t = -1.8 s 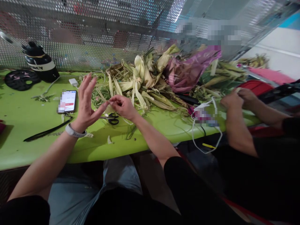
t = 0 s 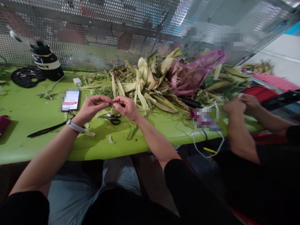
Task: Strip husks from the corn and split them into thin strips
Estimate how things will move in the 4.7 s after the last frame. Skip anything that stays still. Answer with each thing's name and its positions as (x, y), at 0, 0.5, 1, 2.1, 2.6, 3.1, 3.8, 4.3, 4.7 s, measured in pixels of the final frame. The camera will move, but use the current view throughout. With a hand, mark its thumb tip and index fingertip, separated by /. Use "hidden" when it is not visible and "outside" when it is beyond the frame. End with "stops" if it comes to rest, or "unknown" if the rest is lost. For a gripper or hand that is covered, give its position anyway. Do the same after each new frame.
black-handled scissors: (111, 118) (111, 118) (111, 118) (111, 118) (111, 118) (111, 118) (111, 117) (118, 116) (117, 102)
tied bunch of pale corn husk strips: (112, 106) (111, 106) (112, 106) (115, 109) (115, 109) (115, 103) (88, 98) (92, 101) (94, 103)
left hand: (110, 106)/(109, 103) (108, 103)/(107, 94) (111, 107)/(112, 100) (107, 98)/(105, 103) (103, 94)/(103, 100) (119, 107)/(116, 105) (89, 86)/(91, 87) (93, 91)/(93, 87) (92, 90)/(92, 86)
right hand: (113, 106)/(112, 105) (112, 105)/(113, 106) (112, 107)/(113, 106) (122, 92)/(128, 99) (121, 91)/(126, 97) (129, 88)/(126, 89) (116, 118)/(116, 115) (125, 121)/(124, 118) (119, 109)/(121, 102)

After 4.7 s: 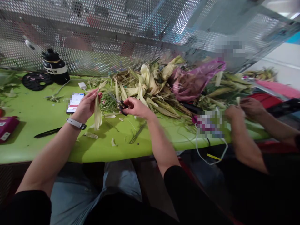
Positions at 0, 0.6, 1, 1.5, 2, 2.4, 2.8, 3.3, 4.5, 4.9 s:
tied bunch of pale corn husk strips: (98, 106) (98, 106) (98, 106) (100, 106) (101, 108) (101, 108) (100, 108) (103, 108) (106, 113) (102, 116)
left hand: (97, 93)/(97, 90) (98, 94)/(98, 90) (97, 93)/(98, 89) (100, 95)/(101, 91) (102, 97)/(104, 92) (102, 97)/(104, 93) (102, 96)/(106, 93) (103, 100)/(107, 94) (106, 103)/(112, 99) (105, 101)/(109, 97)
right hand: (122, 112)/(124, 106) (119, 109)/(123, 104) (119, 109)/(122, 105) (119, 109)/(122, 105) (117, 109)/(122, 106) (116, 109)/(122, 107) (118, 105)/(124, 106) (119, 107)/(122, 112) (116, 112)/(120, 113) (119, 107)/(126, 105)

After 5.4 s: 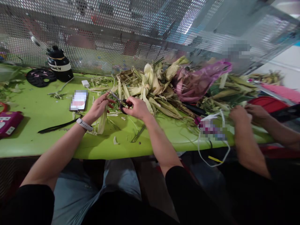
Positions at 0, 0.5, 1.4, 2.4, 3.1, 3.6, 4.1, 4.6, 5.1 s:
black-handled scissors: (120, 103) (120, 104) (121, 109) (112, 115) stops
tied bunch of pale corn husk strips: (103, 115) (103, 116) (107, 111) (108, 106) (112, 99) (115, 102) (113, 103) (115, 105) (116, 104)
left hand: (109, 100)/(113, 94) (110, 101)/(113, 94) (110, 100)/(111, 93) (107, 94)/(109, 88) (113, 97)/(114, 100) (116, 100)/(113, 103) (113, 102)/(110, 103) (116, 107)/(114, 107) (117, 101)/(116, 103)
right hand: (122, 109)/(126, 106) (121, 110)/(127, 108) (124, 112)/(125, 112) (122, 101)/(124, 96) (118, 102)/(120, 109) (118, 105)/(119, 108) (121, 108)/(119, 109) stops

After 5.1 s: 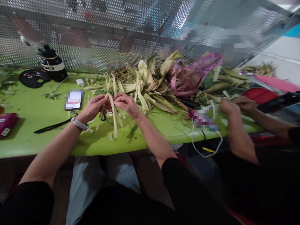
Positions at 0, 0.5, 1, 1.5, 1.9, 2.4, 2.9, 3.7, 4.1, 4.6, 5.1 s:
left hand: (110, 98)/(110, 101) (108, 99)/(109, 99) (108, 99)/(108, 97) (112, 106)/(106, 94) (116, 108)/(116, 101) (116, 108)/(114, 104) (110, 99)/(114, 103) (115, 102)/(113, 106) (111, 102)/(111, 103) (114, 102)/(108, 103) (113, 101)/(111, 103)
right hand: (114, 104)/(113, 106) (112, 103)/(113, 96) (112, 103)/(113, 103) (111, 106)/(114, 97) (113, 102)/(110, 92) (126, 86)/(121, 90) (111, 98)/(112, 100) (116, 99)/(115, 97) (117, 98)/(118, 96) (112, 95)/(115, 100) (116, 93)/(119, 98)

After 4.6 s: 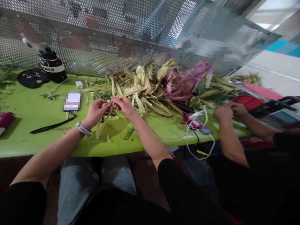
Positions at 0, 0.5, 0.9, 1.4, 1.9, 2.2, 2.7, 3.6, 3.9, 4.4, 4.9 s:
tied bunch of pale corn husk strips: (111, 106) (112, 106) (113, 105) (107, 105) (104, 101) (104, 103) (105, 103) (105, 104) (105, 105) (105, 106) (108, 104)
left hand: (113, 104)/(107, 104) (111, 103)/(110, 105) (112, 104)/(111, 105) (106, 98)/(106, 98) (103, 98)/(104, 97) (106, 99)/(104, 99) (106, 98)/(102, 99) (105, 99)/(101, 101) (106, 99)/(101, 101) stops
right hand: (111, 97)/(113, 102) (114, 95)/(118, 100) (113, 95)/(118, 101) (108, 104)/(112, 104) (106, 107)/(111, 110) (98, 118)/(100, 117) (102, 116)/(104, 114) (105, 105)/(108, 113) (95, 120)/(98, 119) (107, 111)/(108, 113) (111, 105)/(112, 108)

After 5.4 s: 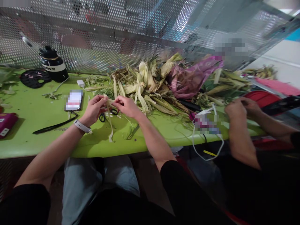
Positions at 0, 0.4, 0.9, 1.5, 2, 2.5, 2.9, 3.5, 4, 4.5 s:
right hand: (111, 104)/(114, 106) (112, 102)/(116, 105) (111, 110)/(105, 106) (107, 108)/(102, 106) (106, 107)/(105, 106) (110, 102)/(110, 103) (112, 99)/(115, 101) (112, 99)/(114, 101) (103, 107)/(108, 108) (110, 108)/(108, 109)

